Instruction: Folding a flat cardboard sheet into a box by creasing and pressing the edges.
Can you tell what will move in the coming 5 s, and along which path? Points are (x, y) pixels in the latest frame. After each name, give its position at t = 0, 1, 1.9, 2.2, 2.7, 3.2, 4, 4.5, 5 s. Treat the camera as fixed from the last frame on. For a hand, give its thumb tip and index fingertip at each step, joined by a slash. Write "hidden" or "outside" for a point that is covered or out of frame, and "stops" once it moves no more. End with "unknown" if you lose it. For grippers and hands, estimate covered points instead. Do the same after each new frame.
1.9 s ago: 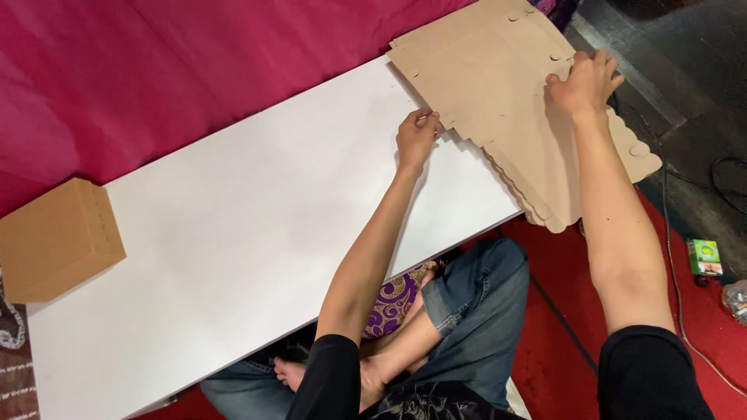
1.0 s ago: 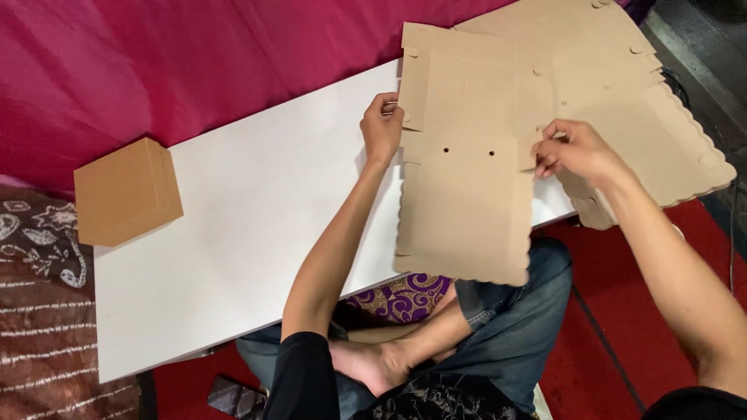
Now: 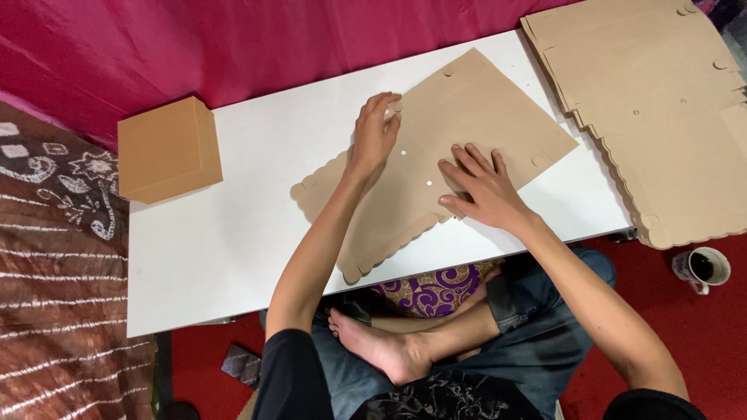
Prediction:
flat brown die-cut cardboard sheet: (432, 159) (431, 130) (424, 139) stops
left hand: (395, 116)/(399, 97) (321, 169)/(322, 152) (312, 161)/(316, 145) (312, 161)/(316, 145) (307, 160)/(315, 146) (302, 156)/(310, 139) (302, 148)/(309, 137) (303, 149)/(310, 141) (306, 154)/(308, 139)
right hand: (439, 197)/(441, 166) (371, 178)/(381, 140) (332, 222)/(320, 192) (333, 219)/(324, 199) (317, 201)/(315, 170) (304, 194)/(315, 160) (301, 188)/(310, 145) (305, 219)/(316, 176) (302, 189)/(307, 152)

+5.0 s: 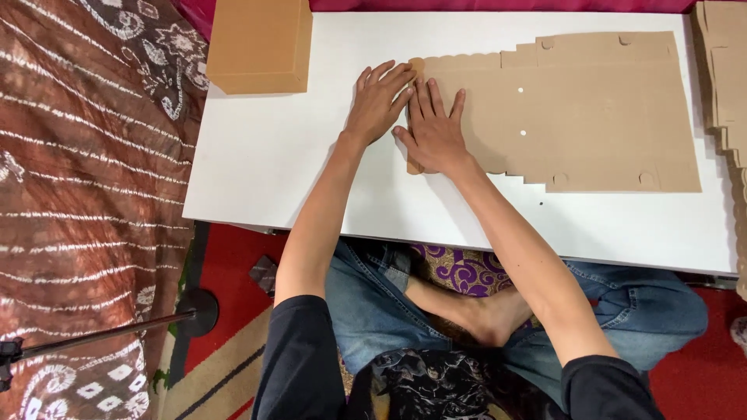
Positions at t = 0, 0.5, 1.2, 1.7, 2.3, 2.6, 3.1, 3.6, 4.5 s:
left hand: (410, 89)/(414, 74) (428, 121)/(417, 106) (416, 81)/(421, 68) (412, 89)/(415, 74) (408, 88)/(418, 75) (404, 94)/(417, 74) (426, 138)/(424, 120) (416, 107)/(421, 86) (401, 93)/(417, 81)
right hand: (395, 126)/(409, 88) (402, 180)/(402, 143) (402, 172)/(412, 134) (399, 142)/(411, 102) (401, 132)/(415, 97) (395, 157)/(415, 113) (398, 194)/(402, 155) (395, 192)/(410, 151) (386, 154)/(411, 118)

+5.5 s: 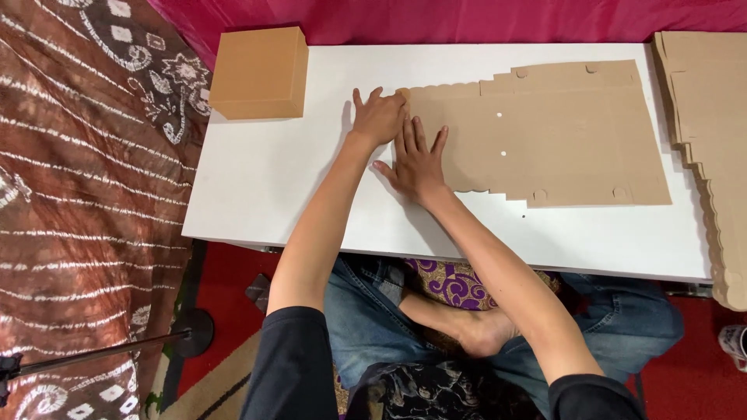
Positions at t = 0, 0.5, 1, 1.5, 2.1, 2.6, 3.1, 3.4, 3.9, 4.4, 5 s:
left hand: (402, 110)/(404, 106) (435, 171)/(411, 149) (437, 141)/(413, 120) (409, 84)/(407, 105) (407, 99)/(400, 116) (406, 91)/(410, 93) (407, 101)/(399, 119) (429, 147)/(413, 122) (436, 154)/(412, 132) (408, 96)/(400, 116) (407, 93)/(405, 113)
right hand: (372, 159)/(396, 124) (384, 211)/(393, 171) (381, 204)/(395, 172) (382, 162)/(395, 128) (398, 221)/(390, 171) (402, 179)/(393, 139) (398, 221)/(390, 167) (398, 238)/(396, 193) (397, 239)/(394, 195) (401, 214)/(392, 175) (382, 178)/(390, 127)

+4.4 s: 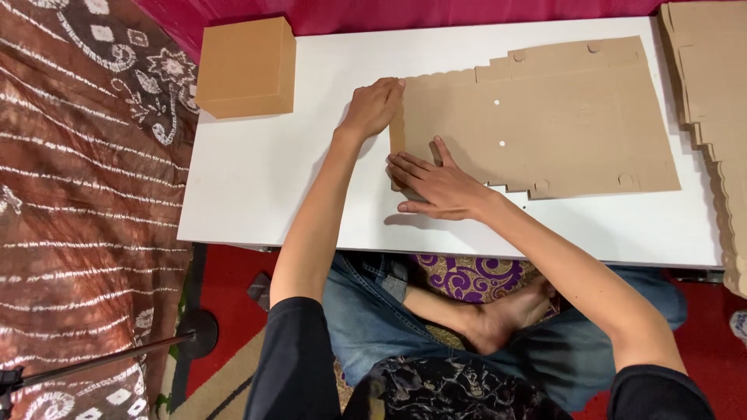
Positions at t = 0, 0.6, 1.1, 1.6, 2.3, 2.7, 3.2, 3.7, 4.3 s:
left hand: (400, 83)/(393, 105) (398, 80)/(398, 101) (419, 137)/(410, 113) (419, 147)/(405, 124) (397, 80)/(403, 81) (400, 86)/(404, 80) (405, 125)/(404, 97) (414, 168)/(404, 145) (413, 107)/(405, 88)
right hand: (396, 207)/(387, 166) (376, 170)/(382, 116) (372, 217)/(385, 172) (374, 215)/(383, 175) (370, 159)/(390, 117) (368, 171)/(390, 125) (367, 218)/(388, 173) (382, 222)/(382, 182) (368, 221)/(390, 175)

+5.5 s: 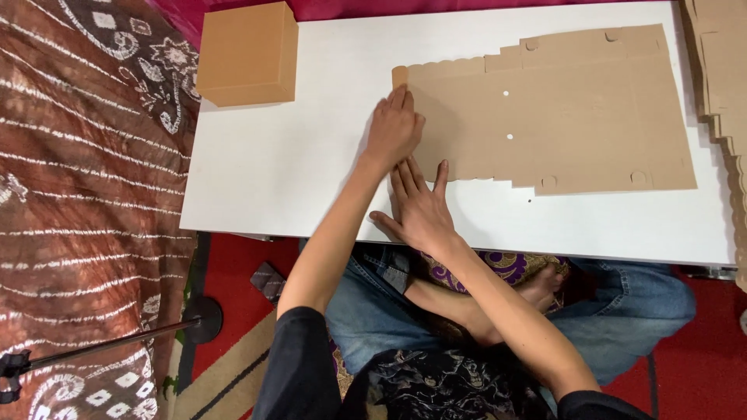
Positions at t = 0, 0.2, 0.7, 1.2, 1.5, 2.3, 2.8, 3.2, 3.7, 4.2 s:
left hand: (419, 114)/(410, 93) (407, 84)/(401, 97) (399, 84)/(407, 82) (403, 91)/(403, 96) (404, 95)/(408, 91) (399, 94)/(408, 78) stops
right hand: (369, 212)/(390, 166) (375, 207)/(394, 161) (382, 139)/(383, 91) (388, 239)/(385, 181) (382, 180)/(386, 130) (366, 157)/(386, 107) (372, 204)/(392, 154) (362, 146)/(388, 102) (374, 219)/(392, 169) (365, 147)/(383, 101)

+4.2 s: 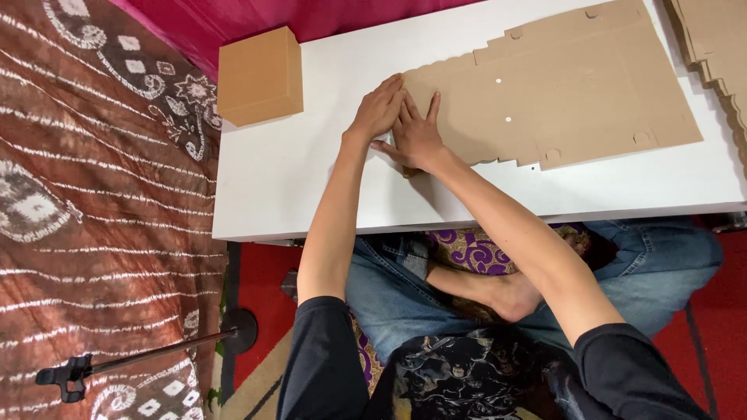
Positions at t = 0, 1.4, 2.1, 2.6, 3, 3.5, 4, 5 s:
left hand: (399, 91)/(402, 78) (396, 89)/(402, 78) (424, 148)/(409, 129) (393, 98)/(401, 80) (394, 79)/(399, 73) (396, 89)/(398, 74) (422, 149)/(409, 130) (402, 78)/(402, 102)
right hand: (369, 142)/(382, 99) (371, 170)/(389, 121) (398, 195)/(389, 157) (376, 185)/(393, 142) (366, 133)/(379, 89) (376, 192)/(393, 146) (401, 198)/(390, 155) (368, 134)/(381, 95)

